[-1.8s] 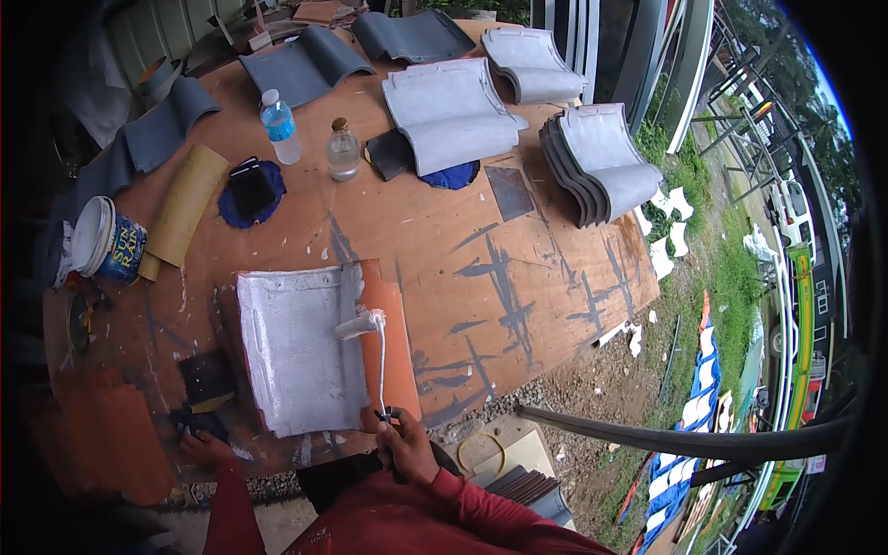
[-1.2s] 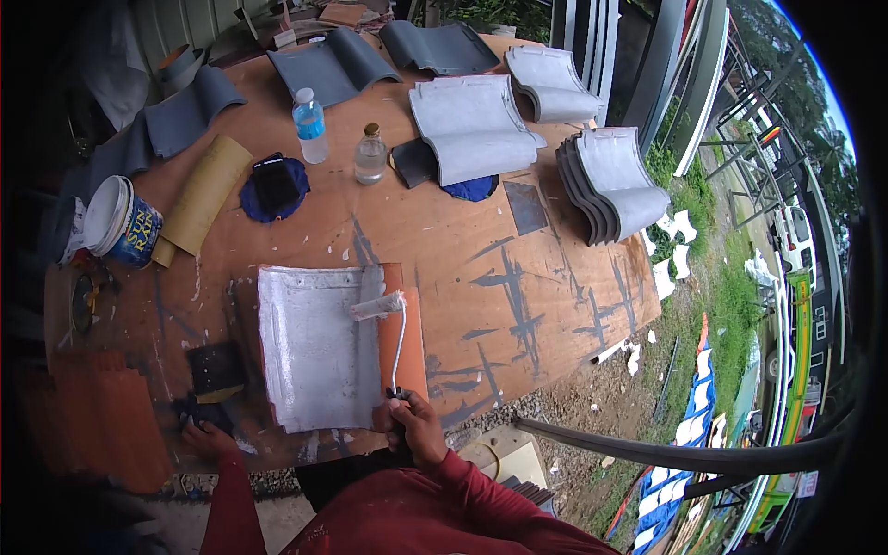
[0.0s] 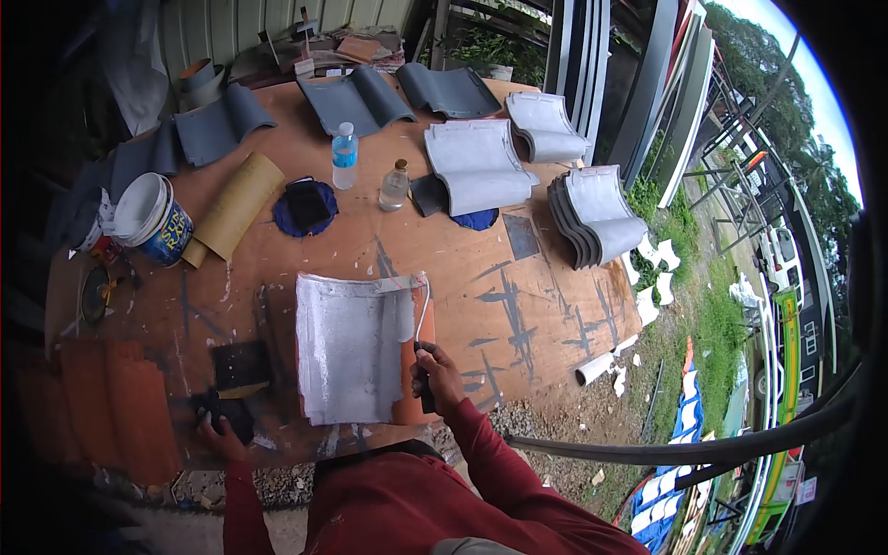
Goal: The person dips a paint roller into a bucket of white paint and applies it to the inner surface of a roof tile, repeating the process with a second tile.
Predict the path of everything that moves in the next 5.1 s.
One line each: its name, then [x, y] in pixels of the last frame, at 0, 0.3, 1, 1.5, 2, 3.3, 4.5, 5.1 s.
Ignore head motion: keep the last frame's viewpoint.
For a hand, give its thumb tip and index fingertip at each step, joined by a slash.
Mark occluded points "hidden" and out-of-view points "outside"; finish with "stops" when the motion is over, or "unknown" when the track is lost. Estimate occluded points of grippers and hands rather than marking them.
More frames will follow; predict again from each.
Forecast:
small paint roller with black handle: [422, 319] [424, 368] [407, 319] [416, 307] [408, 311] [436, 335] [430, 405] [386, 385]
left hand: [218, 413]/[206, 407] [231, 403]/[228, 393] [222, 545]/[206, 531] [255, 414]/[258, 394] [260, 386]/[263, 379] [293, 398]/[309, 407] [266, 376]/[316, 392] [242, 349]/[312, 362]
right hand: [419, 349]/[416, 342] [420, 404]/[417, 398] [399, 349]/[401, 341] [406, 343]/[408, 333] [411, 347]/[413, 335] [441, 361]/[431, 359] [478, 428]/[469, 419] [435, 430]/[424, 415]

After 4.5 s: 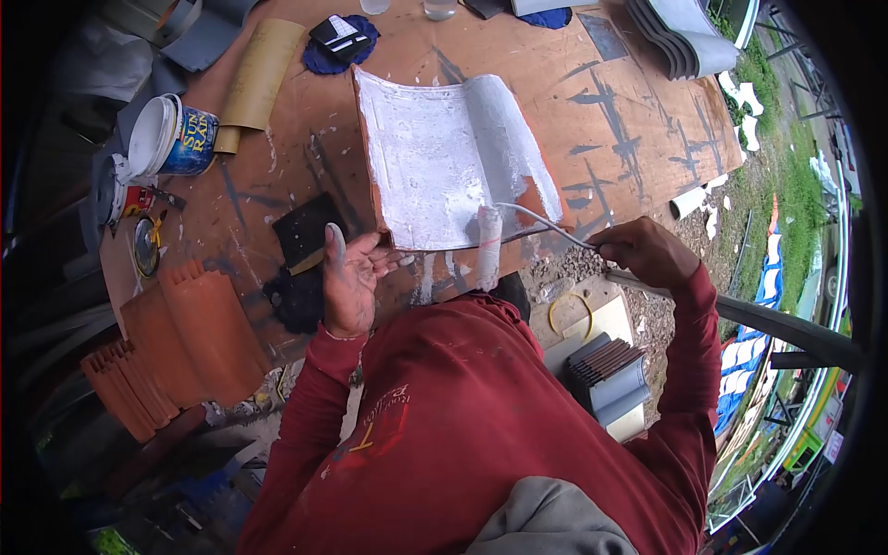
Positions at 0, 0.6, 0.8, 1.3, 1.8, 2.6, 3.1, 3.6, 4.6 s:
small paint roller with black handle: [541, 222] [485, 197] [534, 197] [490, 187] [606, 222] [610, 241] [586, 265] [509, 153] [533, 251]
terracotta roof tile painted white: [455, 164] [462, 150] [468, 145] [468, 139] [466, 145] [474, 146] [447, 174] stops
left hand: [322, 224]/[393, 228] [289, 203]/[380, 187] [285, 193]/[395, 182] [284, 186]/[377, 163] [292, 201]/[388, 177] [289, 200]/[393, 176] [331, 256]/[386, 263] [322, 243]/[370, 243] [306, 266]/[312, 258]
right hand: [604, 250]/[592, 239] [557, 253]/[540, 232] [596, 250]/[584, 229] [571, 237]/[557, 209] [650, 272]/[643, 251] [622, 289]/[612, 278] [581, 329]/[574, 311] [502, 204]/[507, 184] [530, 313]/[532, 291]

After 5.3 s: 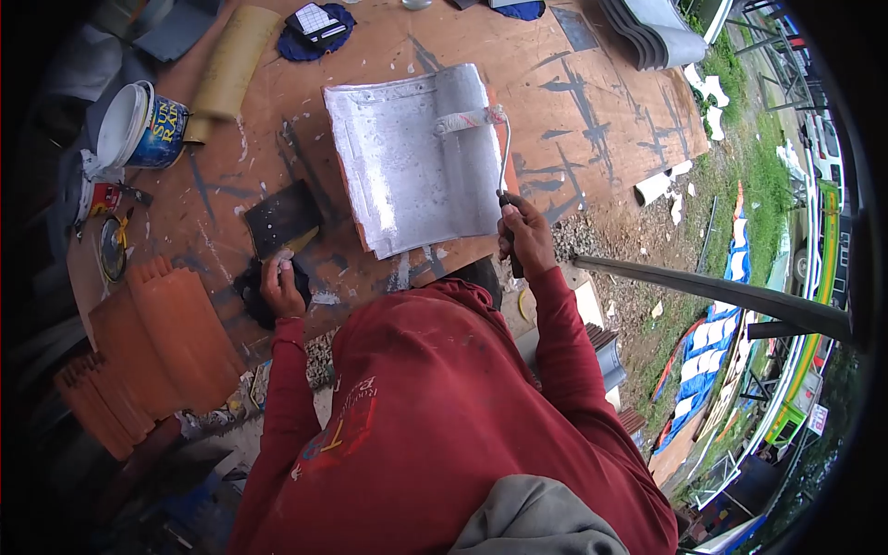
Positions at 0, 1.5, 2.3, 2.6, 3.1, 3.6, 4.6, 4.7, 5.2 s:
small paint roller with black handle: [505, 155] [533, 138] [537, 165] [547, 183] [535, 108] [540, 115] [559, 225] [560, 223] [548, 200]
left hand: [284, 258]/[287, 251] [296, 267]/[284, 254] [342, 243]/[337, 243] [351, 243]/[353, 249] [349, 243]/[348, 244] [349, 241]/[350, 244] [336, 244]/[332, 247] [338, 245]/[334, 247] [343, 242]/[340, 245]
right hand: [508, 205]/[499, 195] [539, 180]/[527, 173] [557, 210]/[540, 208] [577, 221]/[559, 221] [555, 148]/[539, 155] [555, 146]/[543, 156] [590, 251]/[574, 263] [591, 247]/[574, 258] [576, 231]/[558, 238]

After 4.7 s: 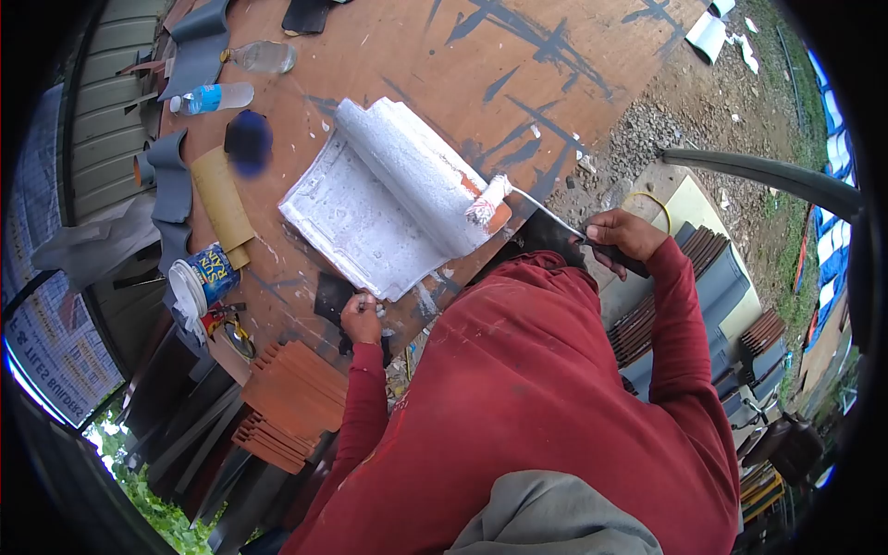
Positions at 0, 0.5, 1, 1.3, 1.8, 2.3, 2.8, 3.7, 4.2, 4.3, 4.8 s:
small paint roller with black handle: [538, 207] [514, 185] [558, 237] [525, 206] [522, 205] [513, 197] [509, 194] [477, 210] [476, 218] [495, 204] [434, 167]
right hand: [588, 224]/[575, 240] [562, 210]/[548, 222] [599, 261]/[587, 271] [570, 232]/[554, 243] [565, 248]/[554, 252] [557, 233]/[552, 248] [547, 247]/[542, 240] [546, 212]/[536, 207] [546, 215]/[532, 208] [563, 205]/[550, 199] [489, 205]/[485, 188]

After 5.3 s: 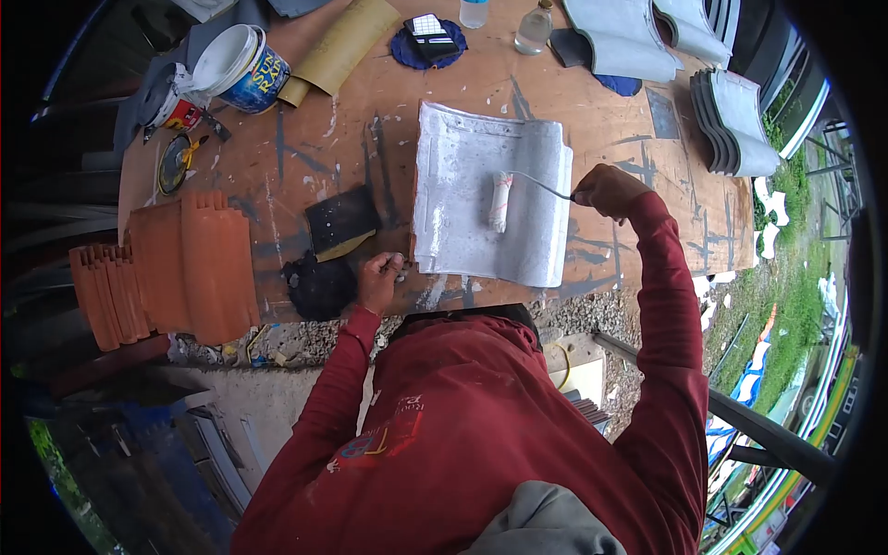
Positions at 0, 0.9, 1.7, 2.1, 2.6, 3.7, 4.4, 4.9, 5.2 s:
small paint roller with black handle: [541, 186] [455, 182] [455, 235] [458, 268] [436, 252] [521, 225] [539, 201] [576, 194] [544, 158]
left hand: [400, 253]/[401, 259] [365, 254]/[365, 256] [347, 262]/[353, 262] [365, 254]/[371, 253] [330, 250]/[338, 250] [320, 265]/[327, 266] [315, 264]/[323, 263] [345, 288]/[351, 287] [363, 281]/[370, 284]
right hand: [580, 192]/[580, 195] [461, 209]/[451, 211] [467, 278]/[462, 277] [475, 321]/[471, 322] [455, 311]/[446, 304] [570, 239]/[569, 239] [585, 214]/[581, 214] [628, 202]/[620, 202] [589, 164]/[584, 167]

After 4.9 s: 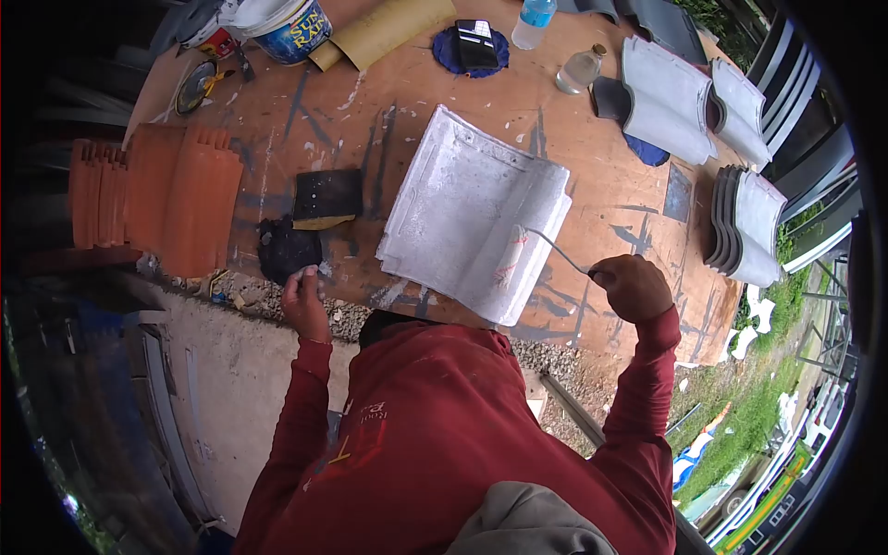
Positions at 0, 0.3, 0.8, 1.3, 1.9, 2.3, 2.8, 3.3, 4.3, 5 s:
small paint roller with black handle: [555, 248] [535, 201] [557, 191] [567, 200] [586, 252] [576, 196] [593, 165] [399, 89] [285, 69] [285, 69]
left hand: [307, 265]/[314, 264] [323, 265]/[329, 269] [340, 299]/[342, 307] [344, 291]/[346, 297] [342, 292]/[342, 299] [403, 308]/[400, 302] [326, 301]/[326, 300] [292, 234]/[293, 239] [324, 233]/[344, 243] [353, 241]/[368, 251]
right hand: [603, 273]/[596, 270] [581, 222]/[574, 223] [601, 207]/[600, 211] [614, 228]/[610, 225] [619, 292]/[613, 288] [600, 242]/[591, 236] [585, 227]/[581, 207] [374, 158]/[382, 135] [580, 202]/[561, 205] [585, 166]/[556, 185]

